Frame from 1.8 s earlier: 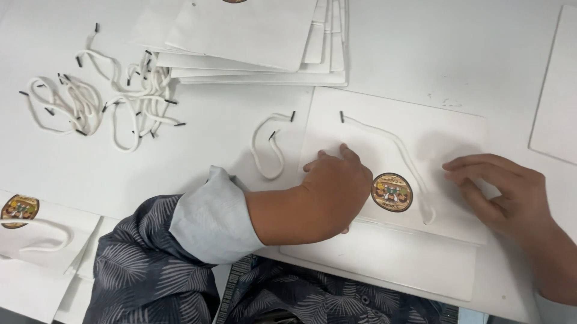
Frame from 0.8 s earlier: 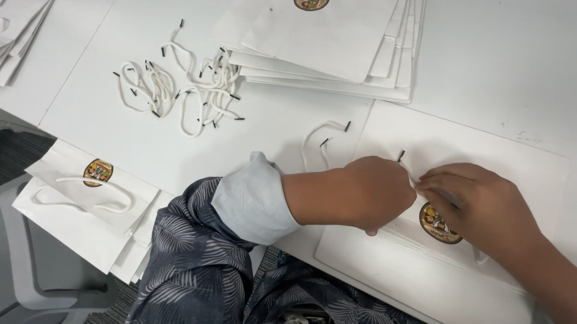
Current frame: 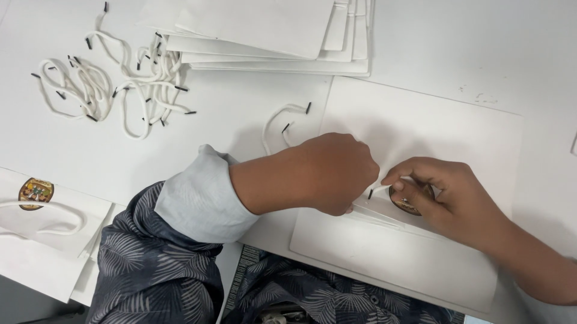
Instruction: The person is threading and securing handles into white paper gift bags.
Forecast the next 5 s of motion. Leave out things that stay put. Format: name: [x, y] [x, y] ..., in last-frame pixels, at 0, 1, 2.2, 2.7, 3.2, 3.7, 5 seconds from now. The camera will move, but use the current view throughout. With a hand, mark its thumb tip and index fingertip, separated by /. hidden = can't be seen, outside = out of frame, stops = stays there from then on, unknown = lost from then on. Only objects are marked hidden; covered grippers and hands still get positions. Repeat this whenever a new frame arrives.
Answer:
white paper gift bag with round logo: [406, 189] [410, 189] [415, 189] [421, 189] [423, 184] [417, 165] [425, 165]
white cord handle with black tips: [397, 183] [411, 186] [419, 202] [441, 175] [441, 167] [425, 195] [427, 180]
left hand: [344, 207]/[344, 187] [366, 204]/[350, 208] [376, 203]/[365, 201] [375, 200]/[357, 203] [373, 197]/[352, 206] [381, 195]/[358, 202] [393, 200]/[374, 202]
right hand: [395, 189]/[388, 184] [397, 191]/[387, 183] [389, 214]/[391, 204] [399, 212]/[404, 205] [403, 200]/[402, 190] [397, 198]/[407, 177] [414, 191]/[407, 179]

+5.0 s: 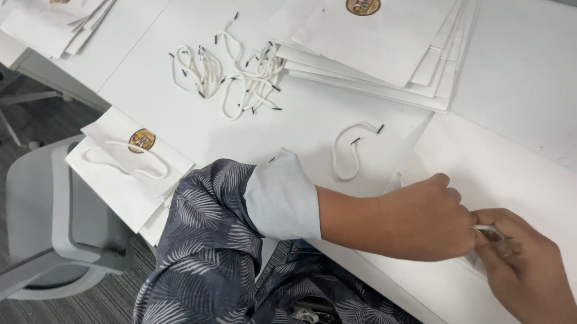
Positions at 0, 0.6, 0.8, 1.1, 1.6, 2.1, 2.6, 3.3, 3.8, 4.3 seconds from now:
white paper gift bag with round logo: [491, 216] [500, 222] [505, 229] [510, 232] [512, 228] [518, 226] [514, 228] [518, 233] [533, 233] [533, 233]
white cord handle with black tips: [491, 231] [530, 229] [527, 228] [541, 227] [537, 225] [520, 232] [518, 247] [560, 214] stops
white cord handle with black tips: [346, 151] [346, 151] [346, 151] [346, 151] [346, 151] [346, 151] [346, 151] [346, 151] [351, 148] [493, 299]
left hand: [454, 238]/[434, 234] [465, 239]/[444, 229] [452, 236]/[442, 227] [428, 231]/[423, 229] [428, 230]/[415, 226] [426, 238]/[418, 233] [445, 244]/[442, 235] [405, 232]/[422, 228] [354, 174]/[357, 165] [493, 309]/[512, 302]
right hand: [476, 237]/[471, 223] [478, 239]/[475, 226] [470, 239]/[467, 229] [465, 240]/[463, 231] [485, 237]/[469, 234] [495, 235]/[489, 222] [486, 266]/[482, 243] [553, 240]/[569, 208] outside outside/[505, 299]

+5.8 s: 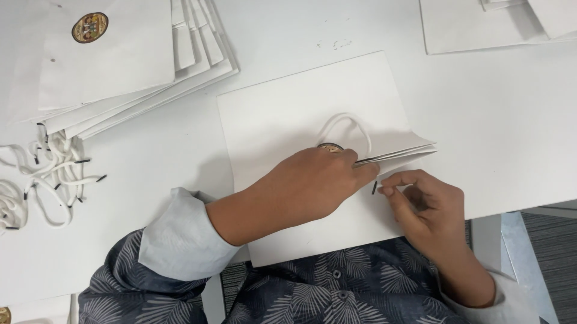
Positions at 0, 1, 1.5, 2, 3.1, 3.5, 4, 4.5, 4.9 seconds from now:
white paper gift bag with round logo: [325, 153] [324, 163] [322, 164] [321, 161] [320, 156] [306, 164] [309, 164] [305, 168] [303, 173]
white cord handle with black tips: [392, 186] [400, 191] [400, 193] [397, 194] [460, 211] [388, 192] [413, 193] [366, 198] [370, 196]
left hand: [350, 182]/[366, 173] [338, 180]/[373, 168] [348, 185]/[366, 178] [345, 191]/[351, 183] [341, 186]/[338, 187] [305, 227]/[296, 228] [306, 192]/[308, 186] [311, 196]/[318, 188] [304, 195]/[299, 192]
right hand: [391, 189]/[389, 185] [384, 189]/[386, 180] [380, 187]/[393, 176] [377, 191]/[383, 178] [545, 301]/[476, 221] [410, 221]/[425, 179] [367, 222]/[371, 217] [312, 215]/[312, 213] [309, 215]/[309, 211]

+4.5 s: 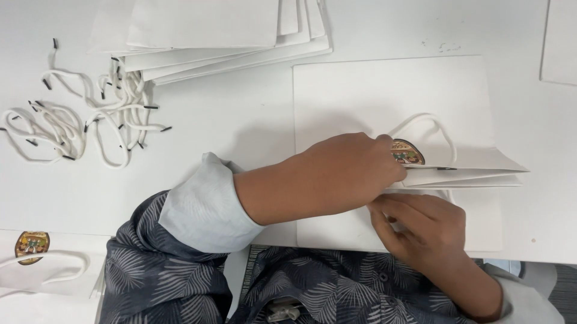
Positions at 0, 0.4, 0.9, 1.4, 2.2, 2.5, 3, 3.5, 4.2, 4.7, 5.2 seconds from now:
white paper gift bag with round logo: [398, 153] [396, 157] [401, 157] [401, 156] [398, 149] [399, 151] [410, 154] [428, 157] [447, 159] [452, 164] outside
white cord handle with black tips: [424, 117] [424, 117] [424, 117] [424, 117] [424, 117] [424, 117] [424, 117] [424, 117] [424, 117] [471, 187] outside
white cord handle with black tips: [442, 200] [445, 199] [456, 201] [454, 200] [453, 197] [453, 196] [463, 197] [479, 202] [430, 218] [502, 252] outside
left hand: [383, 185]/[390, 178] [373, 183]/[368, 178] [381, 189]/[370, 185] [377, 187]/[370, 186] [378, 195]/[368, 197] [372, 194]/[370, 197] [353, 202]/[347, 200] [369, 204]/[364, 193] [387, 212]/[361, 205] [423, 215]/[459, 190] outside
right hand: [375, 205]/[377, 203] [370, 204]/[372, 200] [372, 208]/[378, 204] [381, 205]/[387, 204] [383, 200]/[400, 191] [382, 198]/[397, 191] [387, 203]/[395, 193] [397, 203]/[405, 192] [412, 225]/[417, 204] [461, 262]/[484, 240] outside

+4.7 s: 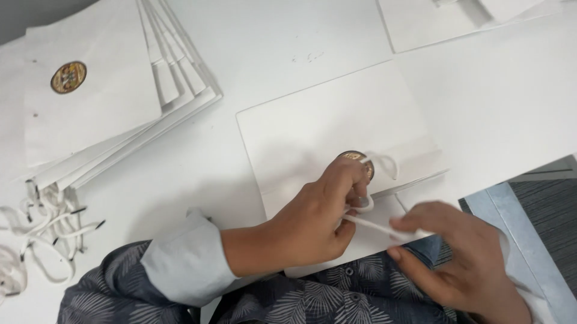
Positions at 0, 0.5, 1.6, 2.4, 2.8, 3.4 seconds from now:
white paper gift bag with round logo: [347, 167] [549, 128] outside outside outside outside
white cord handle with black tips: [371, 180] [545, 198] outside hidden hidden hidden
white cord handle with black tips: [397, 234] outside outside hidden hidden hidden
left hand: [345, 217]/[360, 187] [562, 224]/[525, 197] [543, 195]/outside unknown
right hand: [391, 247]/[400, 221] [558, 258]/[552, 208] outside unknown

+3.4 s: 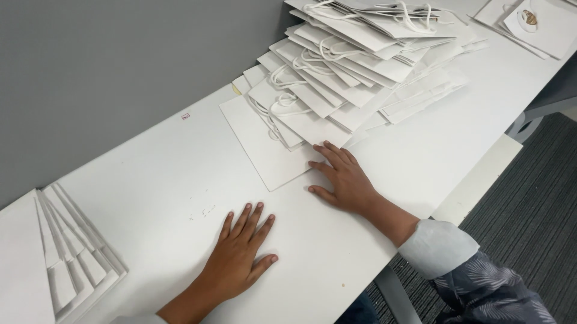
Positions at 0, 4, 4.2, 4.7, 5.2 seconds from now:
white paper gift bag with round logo: [20, 261] [240, 213] [230, 237] [238, 239] [238, 239]
left hand: [277, 257]/[272, 216] outside/[243, 323] outside outside outside
right hand: [309, 189]/[311, 164] [281, 204]/[266, 198] [279, 240]/[250, 227] [286, 240]/[260, 231] [281, 239]/[257, 246]

